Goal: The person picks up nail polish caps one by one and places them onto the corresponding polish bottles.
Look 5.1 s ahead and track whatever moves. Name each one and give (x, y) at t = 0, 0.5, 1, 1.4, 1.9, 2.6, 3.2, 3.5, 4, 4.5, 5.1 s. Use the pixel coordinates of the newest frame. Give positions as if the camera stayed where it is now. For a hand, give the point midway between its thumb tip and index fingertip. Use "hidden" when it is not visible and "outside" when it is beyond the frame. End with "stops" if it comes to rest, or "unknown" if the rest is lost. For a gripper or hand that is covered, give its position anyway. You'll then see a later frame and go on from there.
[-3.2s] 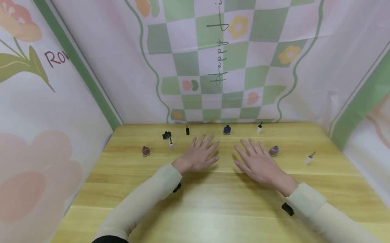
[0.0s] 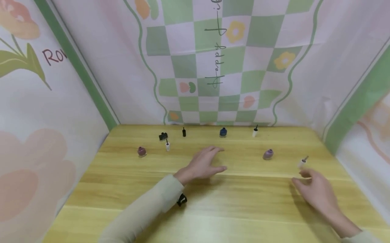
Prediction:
purple nail polish bottle: (268, 155) (268, 155) (268, 155) (268, 155) (268, 155) (268, 155) (269, 154) (269, 154) (268, 153) (259, 152) (249, 150)
white nail polish brush cap: (302, 163) (302, 163) (302, 163) (302, 163) (303, 163) (303, 162) (303, 162) (303, 162) (303, 163) (294, 164) (283, 158)
left hand: (234, 158) (244, 154) (256, 152) (261, 152) (267, 153) (273, 155) (278, 155) (278, 156) (278, 155) (271, 153) (260, 152)
right hand: (304, 175) (322, 171) (317, 166) (311, 164) (308, 163) (307, 163) (308, 163) (309, 162) (309, 162) (301, 163) (289, 158)

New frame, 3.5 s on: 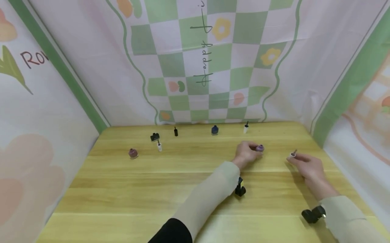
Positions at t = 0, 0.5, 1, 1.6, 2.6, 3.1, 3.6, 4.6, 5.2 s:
purple nail polish bottle: (260, 149) (258, 149) (249, 147) (239, 147) (222, 146) (217, 146) (214, 146) (213, 149) (211, 150)
white nail polish brush cap: (292, 156) (292, 157) (283, 158) (273, 153) (251, 147) (244, 147) (240, 145) (236, 143) (234, 143)
left hand: (269, 151) (269, 151) (261, 149) (251, 148) (233, 149) (228, 149) (224, 149) (223, 151) (222, 152)
right hand: (299, 156) (299, 156) (290, 157) (279, 153) (259, 148) (251, 149) (248, 147) (245, 144) (243, 143)

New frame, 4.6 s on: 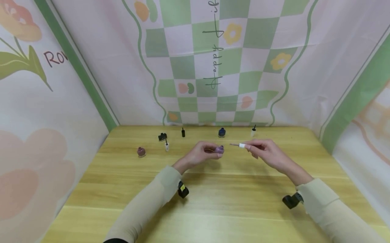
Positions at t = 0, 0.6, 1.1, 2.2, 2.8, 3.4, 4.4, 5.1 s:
white nail polish brush cap: (243, 146) (241, 145) (240, 146) (238, 148) (237, 149) (236, 149) (231, 152) (230, 153)
right hand: (253, 146) (250, 146) (248, 146) (247, 147) (245, 148) (244, 149) (239, 152) (239, 154)

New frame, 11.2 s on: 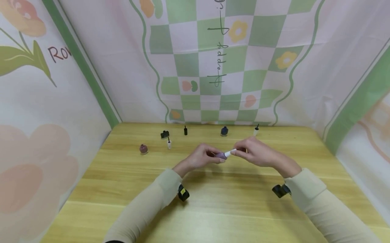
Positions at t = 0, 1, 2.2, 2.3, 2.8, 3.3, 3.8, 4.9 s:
purple nail polish bottle: (221, 156) (220, 156) (224, 156) (224, 156) (224, 157) (225, 157) (225, 155) (234, 153)
white nail polish brush cap: (230, 153) (230, 152) (230, 150) (230, 150) (230, 151) (230, 151) (229, 149) (237, 147)
left hand: (233, 159) (233, 159) (235, 159) (235, 159) (236, 160) (236, 160) (235, 158) (244, 156)
right hand: (240, 155) (239, 154) (239, 149) (239, 149) (239, 152) (238, 152) (237, 149) (247, 147)

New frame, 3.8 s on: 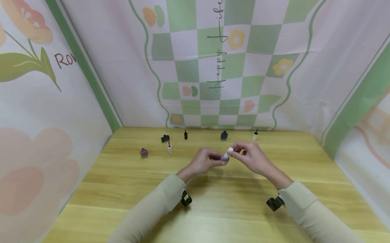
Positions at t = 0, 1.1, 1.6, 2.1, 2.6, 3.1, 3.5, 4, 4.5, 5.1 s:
purple nail polish bottle: (224, 159) (233, 156) (246, 158) (258, 157) (266, 158) (272, 160) (273, 163) stops
white nail polish brush cap: (229, 153) (236, 150) (249, 151) (261, 151) (269, 152) (274, 154) (276, 157) stops
left hand: (234, 162) (243, 159) (255, 160) (267, 159) (274, 159) (279, 161) (281, 163) (277, 162) (266, 160) (249, 160)
right hand: (236, 153) (245, 150) (257, 150) (269, 150) (277, 150) (283, 152) (285, 155) (286, 155) (297, 159) (288, 170)

